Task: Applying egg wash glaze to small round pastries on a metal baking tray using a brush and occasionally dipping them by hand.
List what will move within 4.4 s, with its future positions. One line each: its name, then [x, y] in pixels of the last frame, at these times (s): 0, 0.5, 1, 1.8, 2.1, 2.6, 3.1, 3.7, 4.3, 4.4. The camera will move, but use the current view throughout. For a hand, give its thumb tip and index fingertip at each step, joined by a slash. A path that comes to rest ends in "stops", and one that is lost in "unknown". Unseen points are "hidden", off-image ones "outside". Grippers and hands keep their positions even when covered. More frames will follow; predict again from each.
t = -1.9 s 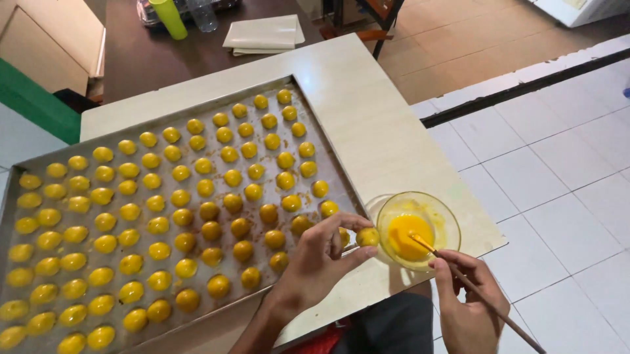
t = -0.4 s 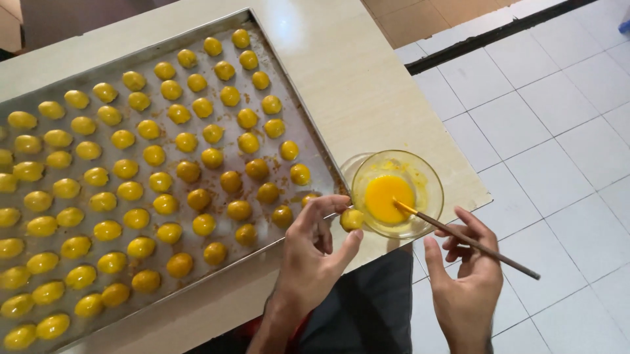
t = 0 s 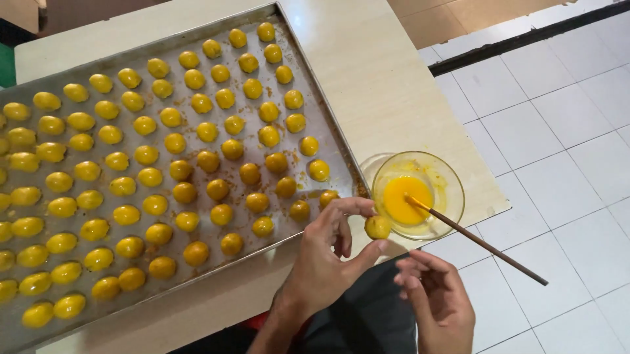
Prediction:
small round yellow pastry: [377, 227] [340, 217] [319, 199] [319, 207] [320, 207] [299, 224] [267, 221] [260, 220] [251, 162] [247, 154]
left hand: [382, 241]/[373, 208] [342, 234]/[328, 201] [240, 177]/[231, 193] [276, 195]/[268, 189] [273, 198]/[276, 194] [290, 241]/[290, 223] [268, 230]/[258, 220] [266, 231]/[251, 213] [255, 173]/[244, 161] [253, 162]/[241, 153]
right hand: [410, 274]/[414, 253] [352, 234]/[354, 210] [331, 202]/[314, 197] [331, 210]/[315, 203] [331, 213]/[319, 201] [314, 227]/[314, 204] [330, 242]/[321, 246] [312, 217]/[312, 207] [312, 88]/[307, 80] [309, 90]/[305, 83]

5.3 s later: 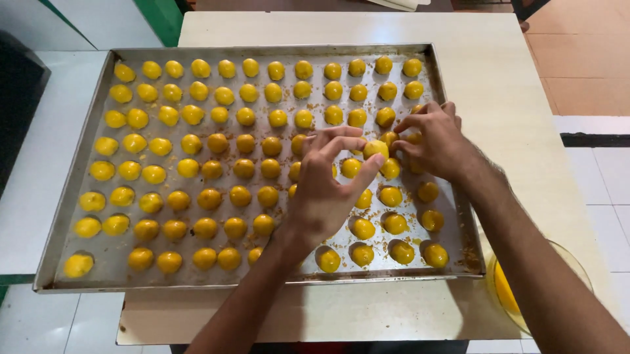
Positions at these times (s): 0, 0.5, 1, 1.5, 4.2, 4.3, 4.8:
small round yellow pastry: [375, 151] [372, 151] [370, 149] [369, 150] [279, 185] [234, 185] [150, 168]
left hand: [381, 158]/[370, 149] [379, 156]/[367, 147] [376, 156]/[365, 145] [374, 154]/[363, 144] [283, 199]/[276, 184] [239, 197]/[233, 184] [149, 176]/[152, 167]
right hand: [396, 145]/[395, 136] [409, 151]/[415, 135] [421, 149]/[427, 131] [413, 169]/[427, 150] unknown

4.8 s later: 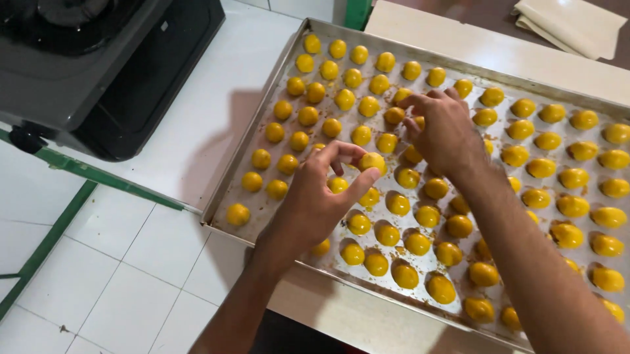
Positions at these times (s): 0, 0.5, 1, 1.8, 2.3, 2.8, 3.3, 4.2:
small round yellow pastry: [372, 164] [374, 167] [450, 209] outside outside outside outside outside
left hand: [376, 173]/[367, 162] [377, 176]/[370, 159] [453, 218]/[444, 204] outside/[609, 353] outside outside outside outside/[617, 346]
right hand: [404, 124]/[400, 106] [392, 125]/[394, 106] [485, 194]/[480, 187] outside outside outside outside outside

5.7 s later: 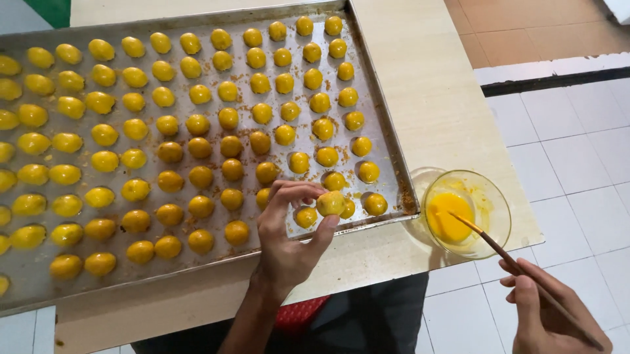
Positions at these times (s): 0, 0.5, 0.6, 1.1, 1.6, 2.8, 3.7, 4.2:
wooden-handled glazing brush: [522, 277] [504, 252] [470, 237] [422, 227] [423, 227] [437, 228] [486, 255] [444, 243]
small round yellow pastry: [331, 204] [337, 205] [335, 205] [332, 202] [333, 203] [336, 202] [378, 187] [368, 188]
left hand: [334, 215]/[323, 199] [339, 214]/[326, 198] [337, 215]/[325, 198] [336, 214]/[321, 196] [337, 213]/[322, 197] [338, 215]/[324, 197] [377, 200]/[372, 178] [372, 198]/[364, 177]
right hand: [528, 272]/[517, 263] [500, 242]/[500, 236] [462, 232]/[465, 224] [408, 227]/[409, 216] [411, 227]/[413, 216] [423, 228]/[424, 218] [485, 249]/[484, 237] [446, 244]/[444, 232]

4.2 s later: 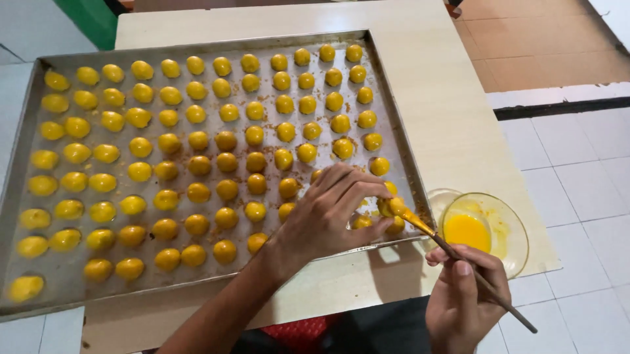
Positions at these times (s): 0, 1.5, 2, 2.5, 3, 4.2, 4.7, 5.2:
wooden-handled glazing brush: [461, 263] [459, 264] [475, 268] [468, 270] [464, 264] [469, 274] [458, 278] [453, 278]
left hand: [393, 215]/[386, 195] [385, 212]/[384, 188] [388, 217]/[387, 190] [387, 218]/[385, 190] [387, 219]/[387, 188] [389, 224]/[388, 185] [384, 217]/[383, 177] [382, 211]/[382, 177]
right hand: [464, 264]/[461, 252] [460, 260]/[458, 253] [474, 263]/[472, 254] [467, 261]/[464, 255] [456, 251]/[459, 248] [451, 249]/[453, 242] [439, 253]/[440, 246] [435, 253]/[436, 247]

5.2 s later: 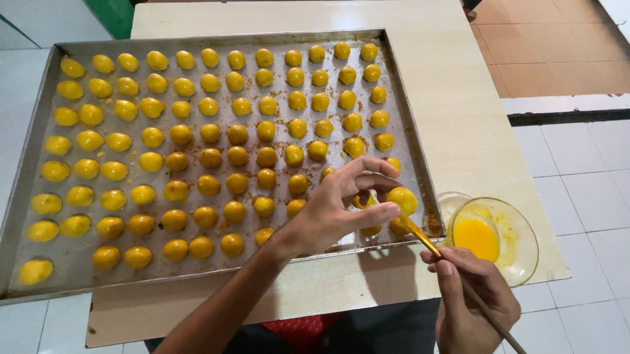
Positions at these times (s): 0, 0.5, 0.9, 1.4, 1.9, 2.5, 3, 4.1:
wooden-handled glazing brush: [463, 283] [476, 276] [454, 282] [478, 276] [458, 282] [443, 267] [450, 268] [460, 267]
small round yellow pastry: [401, 202] [403, 210] [400, 199] [403, 211] [399, 200] [392, 192] [393, 191] [398, 200]
left hand: [395, 213]/[395, 178] [395, 219]/[400, 186] [390, 208]/[396, 177] [395, 220]/[400, 186] [391, 208]/[395, 180] [381, 197]/[386, 171] [384, 198]/[388, 172] [389, 211]/[395, 182]
right hand: [445, 258]/[446, 251] [466, 254]/[465, 248] [439, 260]/[440, 252] [471, 257]/[469, 250] [442, 256]/[443, 250] [432, 244]/[432, 243] [436, 242]/[438, 238] [453, 249]/[452, 244]

